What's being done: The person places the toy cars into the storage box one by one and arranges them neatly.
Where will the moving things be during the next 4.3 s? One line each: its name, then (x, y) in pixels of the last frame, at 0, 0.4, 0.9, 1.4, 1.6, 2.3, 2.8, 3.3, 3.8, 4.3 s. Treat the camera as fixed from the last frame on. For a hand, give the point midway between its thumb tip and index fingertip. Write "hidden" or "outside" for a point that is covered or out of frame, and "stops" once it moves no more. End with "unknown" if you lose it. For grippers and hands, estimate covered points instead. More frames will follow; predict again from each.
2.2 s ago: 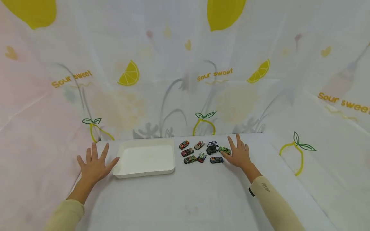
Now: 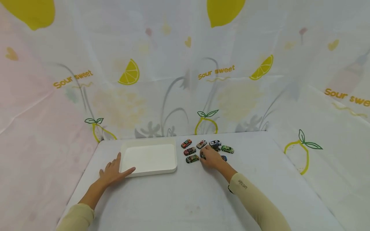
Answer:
white toy car with green stripes and red rear: (203, 155) (201, 155) (201, 154) (201, 151) (201, 148) (177, 145) (159, 152) (151, 160) (143, 162) (129, 165)
right hand: (197, 157) (198, 155) (198, 155) (198, 152) (197, 149) (172, 146) (154, 154) (147, 162) (140, 164) (125, 166)

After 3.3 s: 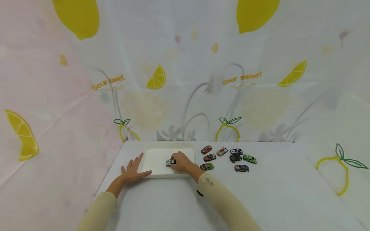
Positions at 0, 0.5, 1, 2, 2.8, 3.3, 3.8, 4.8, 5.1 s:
white toy car with green stripes and red rear: (171, 162) (164, 164) (151, 165) stops
right hand: (167, 164) (161, 165) (147, 166) (146, 166) (146, 167) (146, 167) (146, 166) (147, 157) (157, 149)

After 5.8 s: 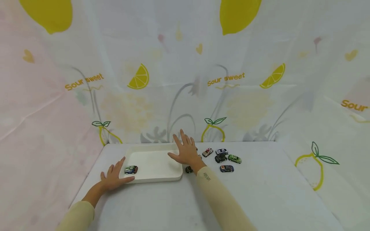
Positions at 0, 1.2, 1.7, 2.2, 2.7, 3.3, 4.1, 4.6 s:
bright green toy car: (235, 158) (235, 158) (235, 158) (235, 158) (233, 155) (237, 155) (237, 153) (236, 149)
right hand: (168, 144) (205, 147) (216, 147) (226, 149) (231, 155) (233, 156) stops

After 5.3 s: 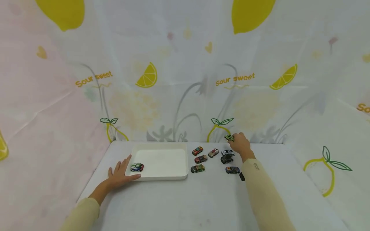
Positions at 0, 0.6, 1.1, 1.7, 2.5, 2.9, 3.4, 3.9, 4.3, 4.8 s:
bright green toy car: (230, 138) (217, 138) (205, 140) (187, 141) (169, 147) (166, 150) (158, 155) (147, 158) (144, 160) (143, 160)
right hand: (228, 140) (215, 139) (202, 141) (185, 142) (165, 148) (161, 152) (155, 158) (145, 161) stops

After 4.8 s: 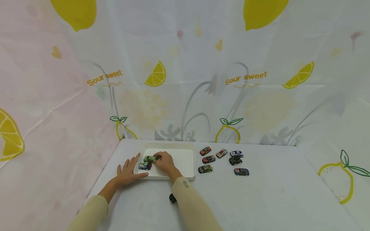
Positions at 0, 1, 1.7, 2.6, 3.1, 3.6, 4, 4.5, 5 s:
right hand: (150, 159) (150, 160) (154, 153) (197, 141) (211, 146) (208, 154) (205, 159) (201, 165) (199, 171)

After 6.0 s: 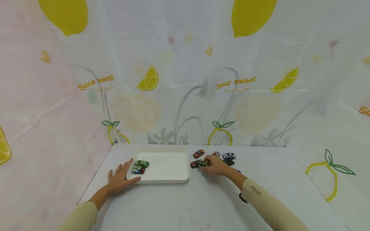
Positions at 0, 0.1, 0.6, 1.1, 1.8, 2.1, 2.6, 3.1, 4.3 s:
olive green and black toy car: (205, 163) (204, 160) (191, 154) (182, 153) (171, 153) (169, 153) (166, 156) (164, 158) (156, 158)
right hand: (200, 167) (199, 164) (186, 156) (178, 155) (166, 157) (165, 156) (163, 159) (160, 161) (155, 159)

